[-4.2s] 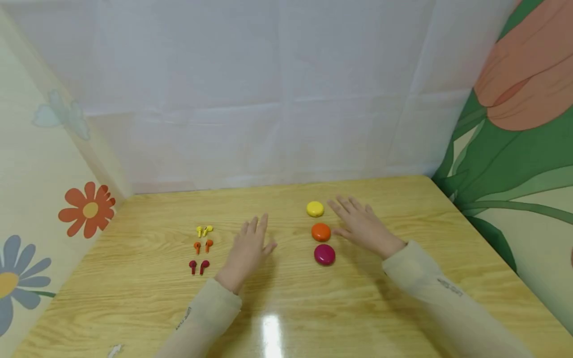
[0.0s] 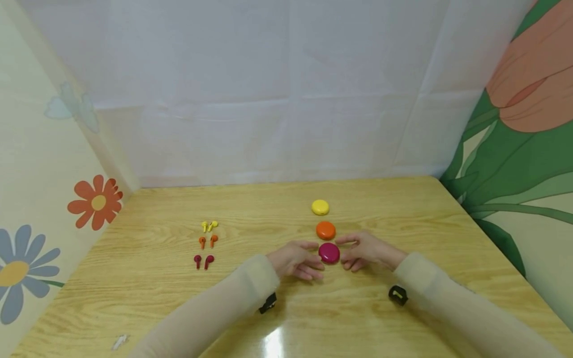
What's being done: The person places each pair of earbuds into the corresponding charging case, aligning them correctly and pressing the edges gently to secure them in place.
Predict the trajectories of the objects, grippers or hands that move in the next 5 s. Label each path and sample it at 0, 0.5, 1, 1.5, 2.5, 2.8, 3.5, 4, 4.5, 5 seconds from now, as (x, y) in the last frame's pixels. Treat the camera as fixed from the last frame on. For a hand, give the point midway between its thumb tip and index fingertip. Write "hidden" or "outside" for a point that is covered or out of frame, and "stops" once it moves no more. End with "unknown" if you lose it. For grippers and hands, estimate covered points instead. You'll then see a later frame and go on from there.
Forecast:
magenta charging case: (329, 253) (329, 253) (327, 253) (325, 251) (317, 241) (316, 238) (314, 237) (314, 235) (315, 230) (315, 229)
left hand: (325, 254) (328, 255) (327, 253) (325, 251) (315, 241) (314, 238) (315, 229) (316, 227) (316, 222) (318, 222)
right hand: (343, 251) (338, 253) (337, 254) (336, 251) (328, 241) (326, 238) stops

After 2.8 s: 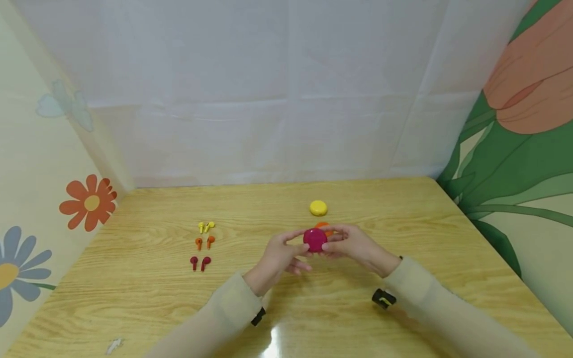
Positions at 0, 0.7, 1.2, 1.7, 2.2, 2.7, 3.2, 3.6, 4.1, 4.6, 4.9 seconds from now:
left hand: (312, 239) (313, 230) (315, 228) (315, 223) (317, 223) (317, 223) (317, 223) (317, 221) (315, 221) (310, 221) (299, 223)

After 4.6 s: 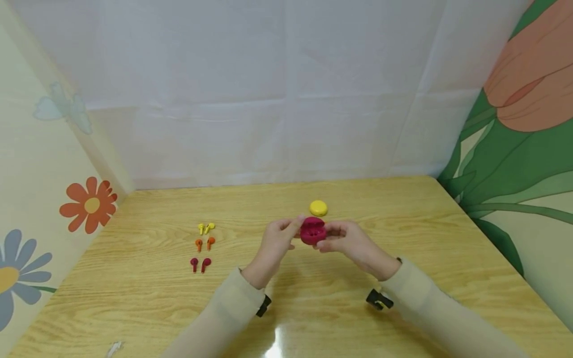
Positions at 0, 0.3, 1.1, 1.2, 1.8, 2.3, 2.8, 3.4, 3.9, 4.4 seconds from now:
left hand: (310, 221) (298, 223) (271, 233) (268, 234) (247, 241) (234, 246) (219, 250) (209, 254) (197, 254) (192, 261)

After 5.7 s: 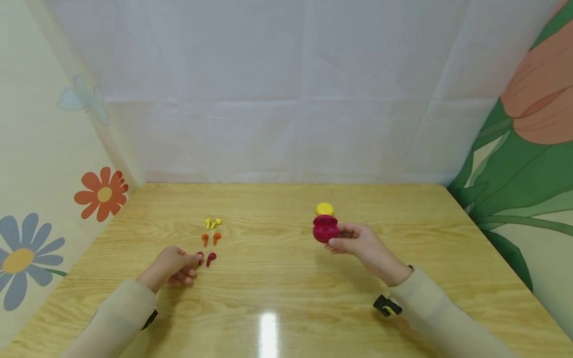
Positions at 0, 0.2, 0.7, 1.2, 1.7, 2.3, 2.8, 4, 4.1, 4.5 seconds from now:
magenta charging case: (326, 229) (326, 229) (327, 228) (326, 228) (325, 229) (324, 228) (321, 229) (315, 229) stops
magenta earbud: (200, 258) (199, 256) (198, 256) (197, 252) (199, 244) (204, 237) (208, 235) (231, 229) (233, 229) (241, 227)
left hand: (199, 265) (201, 266) (202, 266) (200, 259) (203, 252) (211, 247) (214, 244) (238, 238) (239, 237) (248, 235)
right hand: (334, 238) (335, 238) (336, 238) (334, 239) (334, 239) (332, 239) (330, 239) (324, 242) stops

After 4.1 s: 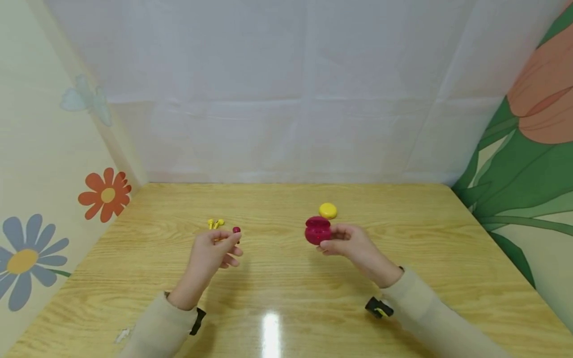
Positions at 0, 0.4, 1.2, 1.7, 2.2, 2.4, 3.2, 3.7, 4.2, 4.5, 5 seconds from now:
magenta charging case: (318, 231) (316, 231) (311, 231) (309, 232) (307, 233) (306, 233) (306, 233) (306, 234) (305, 230) stops
magenta earbud: (236, 230) (245, 228) (259, 229) (266, 229) (271, 228) (274, 227) (289, 226) (295, 224) (304, 227) stops
left hand: (243, 238) (251, 235) (267, 238) (274, 237) (280, 237) (283, 236) (299, 235) (306, 232) (312, 236) stops
right hand: (326, 242) (324, 243) (319, 244) (317, 245) (314, 246) stops

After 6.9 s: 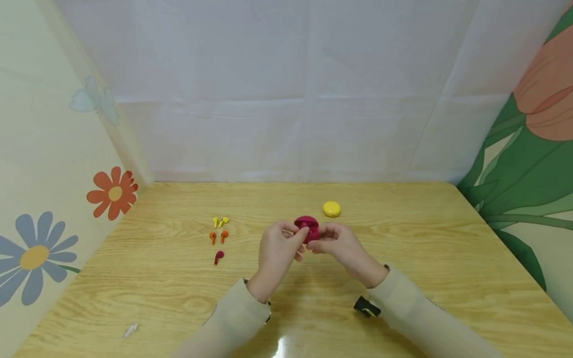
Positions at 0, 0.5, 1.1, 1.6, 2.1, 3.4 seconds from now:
left hand: (309, 232) (308, 228) (294, 227) (276, 229) (260, 229) (228, 239)

